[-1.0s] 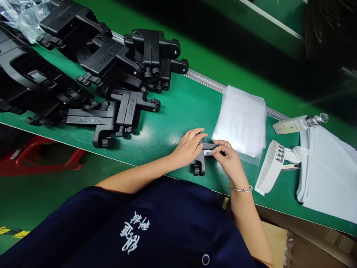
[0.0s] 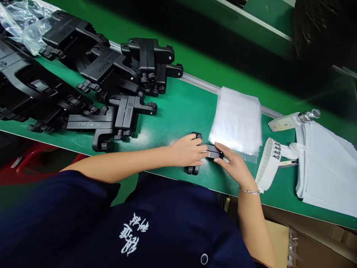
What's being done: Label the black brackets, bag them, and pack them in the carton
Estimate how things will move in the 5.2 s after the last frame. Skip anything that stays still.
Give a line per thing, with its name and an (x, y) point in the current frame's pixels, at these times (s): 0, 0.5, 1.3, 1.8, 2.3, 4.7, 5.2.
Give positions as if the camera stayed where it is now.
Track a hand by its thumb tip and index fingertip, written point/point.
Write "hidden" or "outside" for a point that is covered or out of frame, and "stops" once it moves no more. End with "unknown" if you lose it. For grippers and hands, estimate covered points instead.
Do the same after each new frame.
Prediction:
black plastic bracket: (203, 152) (202, 154) (261, 172) (259, 180) (269, 181) (207, 147) (210, 159)
small barcode label: (204, 154) (203, 155) (263, 182) (265, 188) hidden hidden hidden
clear plastic bag: hidden hidden (241, 128) (194, 146) (199, 143) (203, 144) (225, 175)
left hand: (202, 164)/(208, 157) (177, 144)/(182, 133) (228, 127)/(225, 130) (194, 184)/(206, 169) (198, 173)/(210, 163) (242, 176)/(250, 177) (227, 171)/(244, 158)
right hand: (216, 160)/(214, 145) (211, 160)/(212, 143) (261, 189)/(275, 183) (267, 197)/(271, 187) (286, 195)/(264, 182) (217, 166)/(215, 157) (211, 162)/(209, 149)

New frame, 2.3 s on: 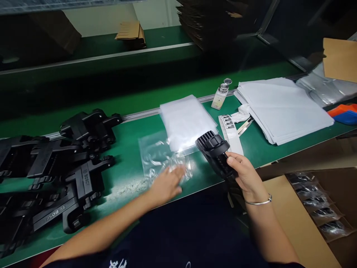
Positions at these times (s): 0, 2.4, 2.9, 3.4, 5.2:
black plastic bracket: (216, 154) (163, 160) (157, 171) (163, 172) hidden
clear plastic bag: (165, 159) (148, 163) (176, 175) (168, 160) hidden
left hand: (179, 185)/(185, 168) (189, 166)/(197, 162) (166, 173)/(174, 153) (161, 166)/(156, 145) (207, 180)/(210, 169)
right hand: (226, 157)/(217, 156) (177, 170)/(175, 163) (166, 171)/(158, 163) (177, 171)/(183, 136) unknown

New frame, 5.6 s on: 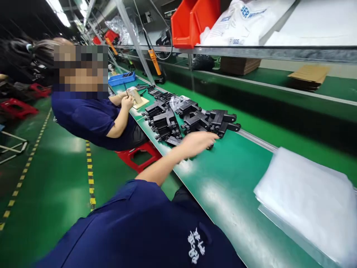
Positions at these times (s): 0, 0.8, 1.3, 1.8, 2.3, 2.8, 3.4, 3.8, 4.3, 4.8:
black plastic bracket: hidden (215, 151) (258, 208) (262, 211) (262, 216) (255, 209) (262, 230) (260, 229) (263, 216) (263, 212)
left hand: (210, 141)/(215, 139) (224, 163)/(235, 158) (246, 199)/(250, 194) (247, 192)/(247, 192) (235, 210)/(246, 214) (244, 208)/(245, 196) (234, 224)/(243, 199) (228, 223)/(244, 205) (238, 201)/(239, 182) (244, 189)/(243, 182)

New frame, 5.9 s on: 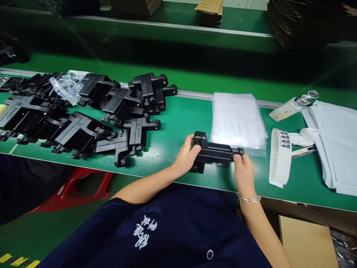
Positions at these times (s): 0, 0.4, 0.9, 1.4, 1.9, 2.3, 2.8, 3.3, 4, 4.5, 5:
white label backing strip: (280, 157) (280, 157) (280, 157) (280, 157) (280, 157) (280, 157) (280, 157) (280, 157) (264, 185) (257, 183) (281, 154)
black plastic bracket: (213, 152) (211, 152) (208, 138) (227, 162) (231, 159) (217, 156) (203, 159) (197, 148) (201, 148) (201, 148) (198, 147)
small barcode label: hidden hidden hidden hidden hidden hidden hidden hidden (289, 160) (308, 165) (252, 160)
left hand: (200, 144)/(200, 136) (195, 139)/(197, 135) (189, 125)/(199, 131) (222, 148)/(223, 138) (209, 171)/(213, 137) (197, 142)/(206, 153) (204, 137)/(212, 144) (196, 137)/(190, 125) (297, 166)/(290, 161) (272, 175)/(276, 174) (200, 137)/(204, 131)
right hand: (234, 153)/(231, 154) (231, 157)/(228, 154) (219, 170)/(224, 153) (234, 159)/(218, 159) (237, 173)/(242, 155) (237, 158)/(234, 159) (205, 177)/(213, 159) (293, 151)/(294, 160) (299, 167)/(295, 164) (293, 176)/(302, 167) (292, 142)/(300, 132)

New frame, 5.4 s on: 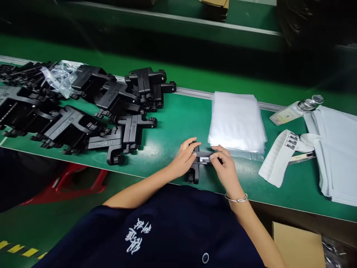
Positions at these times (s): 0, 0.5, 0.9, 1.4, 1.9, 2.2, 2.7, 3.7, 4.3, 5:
left hand: (194, 153)/(201, 144) (194, 154)/(201, 145) (194, 154)/(201, 145) (194, 154)/(201, 145) (194, 154)/(200, 145) (193, 154)/(199, 144) (193, 169)/(198, 158) (193, 169)/(198, 159) (193, 169)/(198, 159) (192, 168)/(199, 162)

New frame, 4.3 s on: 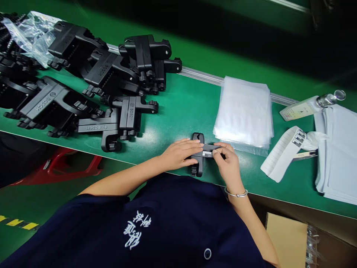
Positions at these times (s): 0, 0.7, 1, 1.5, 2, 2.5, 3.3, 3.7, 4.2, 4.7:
black plastic bracket: (204, 152) (204, 151) (206, 152) (204, 152) (257, 165) (275, 167) (276, 172) (217, 169) (239, 154) (222, 146)
small barcode label: (207, 154) (207, 153) (208, 154) (206, 154) (258, 170) (277, 173) (237, 170) (222, 169) hidden hidden
clear plastic bag: hidden hidden hidden hidden (246, 115) (250, 116) (203, 114) (205, 125) (222, 132) (247, 175)
left hand: (197, 161)/(203, 151) (196, 160)/(203, 154) (198, 161)/(206, 155) (189, 151)/(196, 140) (232, 131)/(229, 132) (225, 123)/(218, 123) (211, 146)/(216, 137) (211, 144)/(210, 147) (227, 163)/(233, 160) (239, 185)/(261, 182)
right hand: (214, 151)/(213, 157) (218, 151)/(216, 154) (219, 161)/(218, 143) (213, 161)/(214, 143) (263, 181)/(273, 170) (283, 185)/(292, 176) (291, 190)/(268, 186) (231, 180)/(231, 169) (234, 166)/(244, 159) (225, 166)/(218, 154)

